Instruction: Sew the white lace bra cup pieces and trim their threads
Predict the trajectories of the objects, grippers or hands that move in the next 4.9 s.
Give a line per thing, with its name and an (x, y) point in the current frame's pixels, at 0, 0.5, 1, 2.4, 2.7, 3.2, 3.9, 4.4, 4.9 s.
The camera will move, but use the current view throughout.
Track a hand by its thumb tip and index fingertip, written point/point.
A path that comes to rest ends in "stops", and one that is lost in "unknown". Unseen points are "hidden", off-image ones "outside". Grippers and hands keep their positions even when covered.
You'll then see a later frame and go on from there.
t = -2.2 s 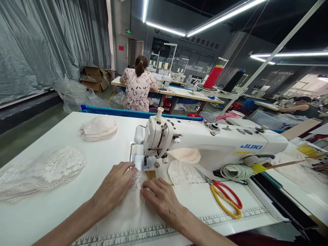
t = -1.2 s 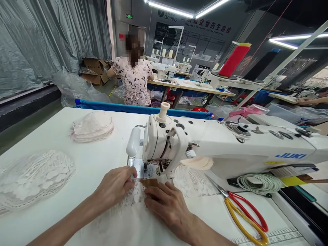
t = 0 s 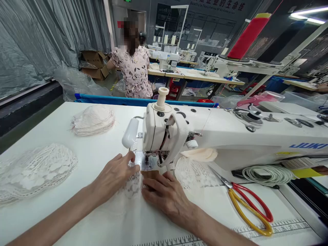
white lace bra cup piece: (126, 202) (124, 200) (125, 201) (138, 174) (136, 161) (138, 159) (135, 164) (139, 173) (136, 167)
left hand: (120, 168)/(133, 172) (134, 181)/(138, 172) (131, 183)/(135, 174) (142, 166)/(146, 171) (138, 174)/(145, 179) (143, 173)/(146, 179) (139, 175)/(145, 178) (138, 168)/(147, 171) (140, 172)/(148, 174)
right hand: (150, 189)/(146, 192) (150, 191)/(143, 191) (150, 189)/(146, 193) (149, 189)/(150, 176) (149, 192)/(149, 178) (149, 192)/(149, 178) (144, 201)/(146, 179) (149, 181)/(150, 164) (149, 197)/(151, 186)

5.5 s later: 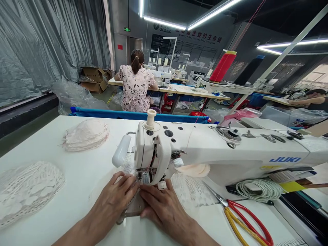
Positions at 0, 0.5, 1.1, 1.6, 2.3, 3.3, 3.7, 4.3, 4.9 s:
white lace bra cup piece: (127, 174) (125, 175) (126, 170) (135, 229) (137, 228) (134, 195) (132, 181) stops
left hand: (131, 188)/(141, 185) (134, 196)/(143, 189) (130, 190)/(141, 182) unknown
right hand: (140, 213)/(141, 195) (142, 207)/(142, 191) (142, 205)/(143, 192) (143, 210)/(145, 206) (153, 198)/(151, 200) (139, 223)/(144, 186) (143, 206)/(147, 206) (148, 204)/(146, 210) (144, 213)/(146, 215)

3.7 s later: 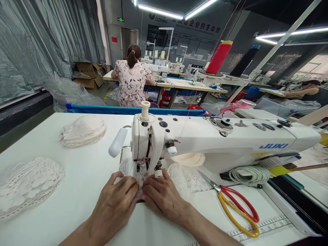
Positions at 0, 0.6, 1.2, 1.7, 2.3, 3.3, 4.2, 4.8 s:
white lace bra cup piece: (131, 172) (130, 172) (130, 171) (128, 164) (128, 163) (125, 159) outside outside
left hand: (139, 193)/(142, 190) (134, 190)/(142, 190) (135, 192)/(141, 190) (131, 181)/(144, 174) (130, 184)/(141, 179) (131, 179)/(134, 167) outside outside
right hand: (142, 193)/(146, 194) (146, 192)/(144, 197) (143, 200)/(145, 202) (139, 193)/(142, 178) (145, 189)/(145, 179) (143, 189)/(145, 180) outside outside

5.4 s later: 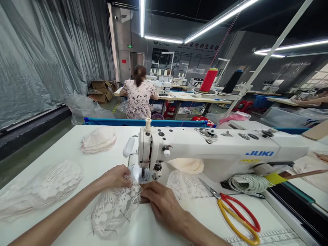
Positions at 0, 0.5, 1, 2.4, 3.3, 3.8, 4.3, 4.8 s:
white lace bra cup piece: (116, 208) (125, 200) (110, 194) (117, 175) (118, 169) (114, 169) (150, 204) (198, 202)
white lace bra cup piece: (187, 185) (187, 185) (187, 185) (187, 185) (187, 185) (187, 185) outside outside
left hand: (131, 185)/(125, 184) (136, 167)/(135, 174) (141, 181)/(144, 179) unknown
right hand: (150, 197)/(142, 199) (145, 199)/(139, 195) (153, 189)/(148, 193) (151, 189)/(145, 188) (146, 191)/(144, 184) (147, 217)/(151, 211) (233, 217)/(232, 229) outside

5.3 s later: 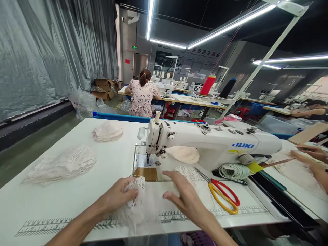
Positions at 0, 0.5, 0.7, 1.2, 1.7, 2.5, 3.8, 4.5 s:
white lace bra cup piece: (136, 205) (140, 207) (139, 206) (144, 197) (148, 188) (146, 168) (145, 161) (146, 160)
left hand: (145, 191)/(145, 189) (145, 181)/(132, 191) (147, 180)/(133, 190) (146, 176)/(142, 184) (140, 174)/(149, 173) (142, 155)/(143, 161) (144, 167)/(149, 170) (146, 169)/(152, 170)
right hand: (164, 191)/(164, 172) (148, 186)/(145, 174) (142, 194)/(143, 178) (153, 175)/(154, 182) (155, 170)/(152, 171) (152, 170)/(153, 162) (153, 175)/(151, 176) (150, 181)/(152, 175)

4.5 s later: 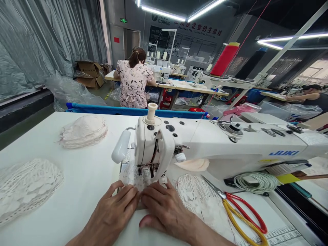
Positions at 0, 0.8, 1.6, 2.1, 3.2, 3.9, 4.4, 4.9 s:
white lace bra cup piece: (134, 178) (130, 167) (127, 167) (108, 214) (114, 221) (120, 217) (123, 182) (116, 169)
left hand: (134, 200)/(144, 195) (132, 189)/(142, 180) (119, 192)/(133, 187) outside/(124, 242) (124, 183)/(130, 179) unknown
right hand: (138, 229)/(144, 203) (139, 208)/(143, 181) (137, 206)/(145, 184) (142, 215)/(138, 218) (142, 203)/(138, 205) (145, 203)/(143, 209) (137, 208)/(140, 191) (139, 211)/(140, 194)

